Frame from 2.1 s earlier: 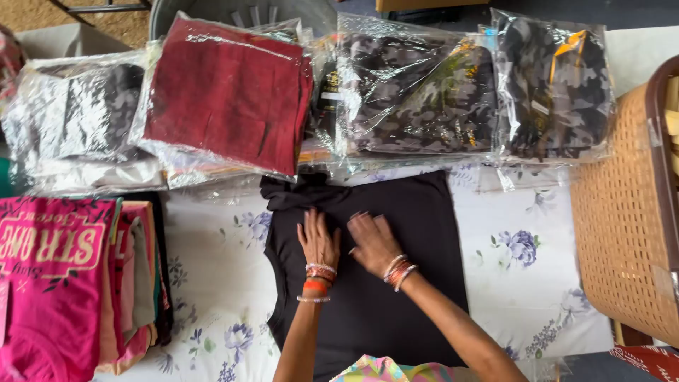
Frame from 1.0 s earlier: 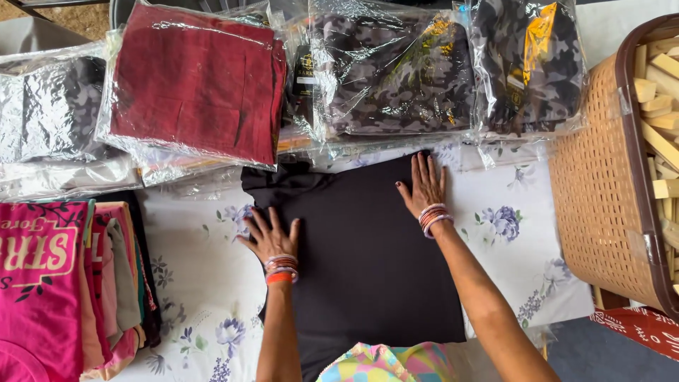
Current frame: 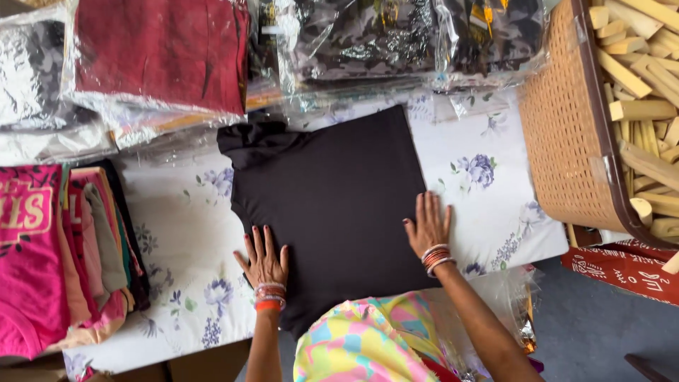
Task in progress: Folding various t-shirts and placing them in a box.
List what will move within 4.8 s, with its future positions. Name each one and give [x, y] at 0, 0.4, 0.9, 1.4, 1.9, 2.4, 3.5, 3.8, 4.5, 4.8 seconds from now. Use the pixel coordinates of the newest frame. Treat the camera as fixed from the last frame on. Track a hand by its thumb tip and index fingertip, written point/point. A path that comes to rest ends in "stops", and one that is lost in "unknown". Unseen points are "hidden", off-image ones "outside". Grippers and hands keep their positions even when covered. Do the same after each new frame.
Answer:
black long-sleeve t-shirt: [331, 212] [331, 212] [331, 212] [331, 212] [331, 212] [345, 217] [335, 203] [336, 196] stops
left hand: [285, 246]/[265, 227] [308, 257]/[289, 236] [272, 285]/[249, 273] [274, 336]/[261, 333] [308, 332]/[301, 319] [306, 325]/[304, 327] [222, 190]/[188, 172] [269, 222]/[254, 214] [268, 241]/[260, 239] [266, 275]/[260, 275]
right hand: [404, 220]/[419, 194] [371, 245]/[383, 215] [423, 253]/[433, 225] [424, 274]/[433, 244] [425, 296]/[425, 264] [437, 292]/[440, 276] [418, 215]/[418, 210] [420, 208]/[423, 201] [417, 205]/[422, 198] [424, 201]/[428, 197]

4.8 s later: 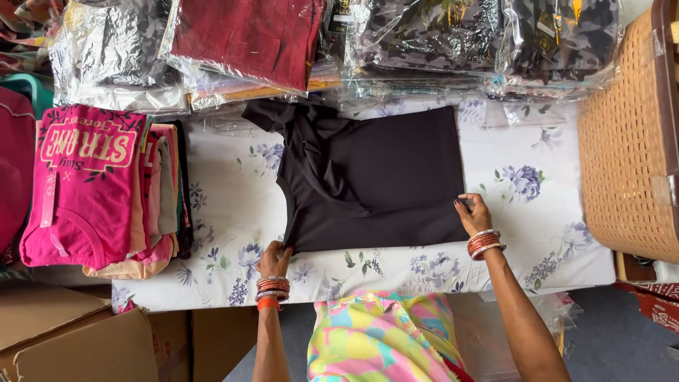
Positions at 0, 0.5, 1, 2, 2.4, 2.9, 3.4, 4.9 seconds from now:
black long-sleeve t-shirt: [371, 180] [371, 185] [373, 184] [374, 202] [369, 202] [369, 202] [369, 202] [364, 198]
left hand: [291, 248]/[285, 247] [292, 238]/[288, 239] [297, 246]/[292, 245] [290, 271]/[284, 268] [314, 262]/[312, 250] [308, 257]/[289, 238] [304, 231]/[318, 242] [290, 223]/[318, 237]
right hand: [456, 201]/[461, 198] [456, 232]/[474, 216] [466, 237]/[477, 226] [462, 256]/[471, 242] [440, 250]/[448, 236] [440, 243]/[452, 216] [385, 212]/[381, 203] [437, 148]/[444, 134]

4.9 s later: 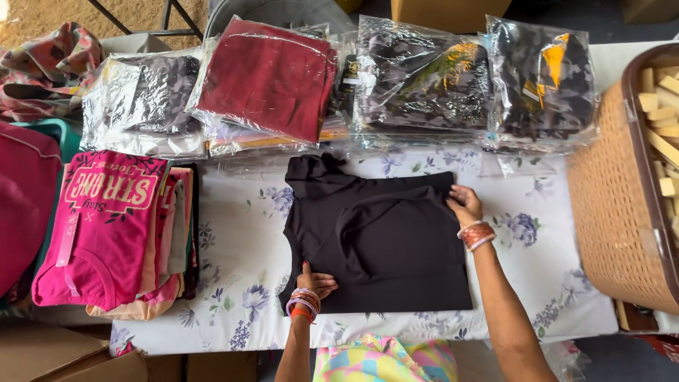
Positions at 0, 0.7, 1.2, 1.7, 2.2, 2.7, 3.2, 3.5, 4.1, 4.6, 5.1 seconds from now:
left hand: [304, 262]/[330, 278] [299, 261]/[331, 277] [324, 273]/[327, 278] [328, 285]/[324, 285] [325, 285]/[322, 287] [320, 281]/[320, 282] [359, 295]/[353, 275] [345, 281]/[335, 257] [316, 241]/[304, 225] [307, 191]/[321, 162] [318, 191]/[307, 177]
right hand: [448, 198]/[454, 185] [542, 219]/[547, 218] [580, 299]/[586, 297] [474, 297]/[460, 291] [428, 290]/[427, 273] [431, 288]/[443, 268] [412, 285]/[421, 264] [394, 292]/[390, 267] [420, 241]/[419, 224] [441, 187]/[430, 169] [443, 198]/[444, 193]

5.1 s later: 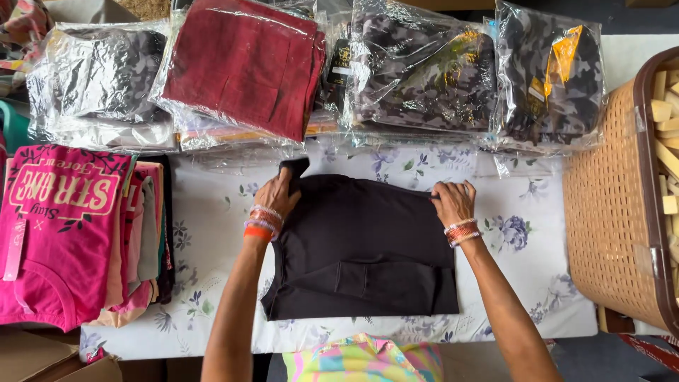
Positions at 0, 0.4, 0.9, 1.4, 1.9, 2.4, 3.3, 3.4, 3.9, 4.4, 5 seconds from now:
black long-sleeve t-shirt: [365, 248] [361, 268] [366, 265] [365, 272] [364, 273] [364, 272] [366, 253] [364, 253] [365, 253] [364, 253] [369, 251]
left hand: [299, 193]/[286, 178] [287, 265]/[285, 255] [297, 245]/[287, 245] [277, 227]/[269, 227] [289, 237]/[270, 228] [282, 229]/[276, 215] [298, 218]/[284, 200] [310, 228]/[306, 211] [310, 243]/[308, 236] [309, 229]/[299, 205] [298, 222]/[290, 200]
right hand: [433, 199]/[435, 194] [437, 253]/[442, 247] [436, 260]/[439, 252] [441, 262]/[445, 253] [455, 266]/[448, 263] [433, 233]/[452, 219] [429, 221]/[448, 201] [415, 240]/[423, 217] [422, 241]/[423, 237] [429, 239]/[426, 235] [421, 219]/[435, 196]

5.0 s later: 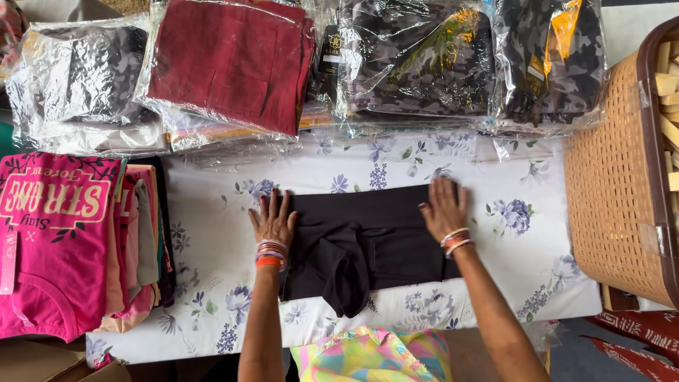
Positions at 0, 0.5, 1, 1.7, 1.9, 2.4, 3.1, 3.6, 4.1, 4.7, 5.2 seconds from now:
black long-sleeve t-shirt: [369, 240] [369, 240] [370, 243] [370, 246] [368, 246] [369, 253] [370, 255] [369, 235] stops
left hand: [296, 213]/[286, 191] [292, 210]/[289, 183] [306, 219]/[306, 216] [364, 316]/[358, 285] [348, 326]/[351, 305] [334, 289]/[334, 278] [302, 250]/[306, 246] [314, 211]/[309, 211] [361, 238]/[363, 225] [366, 223]/[361, 203] [359, 226]/[348, 200]
right hand: [421, 203]/[434, 179] [398, 220]/[399, 202] [353, 297]/[352, 285] [454, 339]/[451, 322] [449, 356]/[439, 339] [438, 239]/[437, 238] [492, 253]/[492, 251] [521, 194]/[520, 197] [448, 208]/[455, 201] [395, 215]/[402, 189] [395, 217]/[406, 188]

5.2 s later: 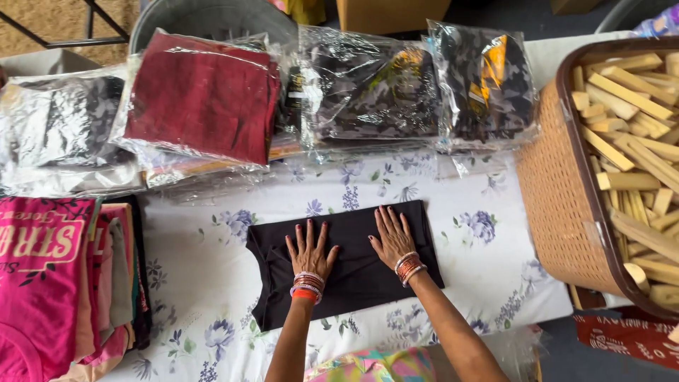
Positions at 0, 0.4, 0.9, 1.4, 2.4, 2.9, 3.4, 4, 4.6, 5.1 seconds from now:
black long-sleeve t-shirt: [346, 262] [346, 262] [346, 262] [351, 254] [343, 261] [328, 264] [296, 269] [292, 269] stops
left hand: [339, 247]/[326, 224] [330, 252]/[318, 228] [337, 249]/[321, 228] [381, 273]/[384, 244] [362, 256]/[350, 239] [329, 258]/[340, 245] [250, 304]/[261, 291] [275, 246]/[266, 240] [260, 252]/[249, 237] [269, 248]/[252, 229]
right hand: [372, 236]/[379, 209] [370, 249]/[380, 221] [418, 231]/[439, 231] [412, 230]/[431, 236] [398, 234]/[425, 226] [386, 232]/[397, 224] [293, 265]/[288, 236] [270, 286]/[272, 248] [291, 280]/[287, 257] [308, 236]/[313, 210]

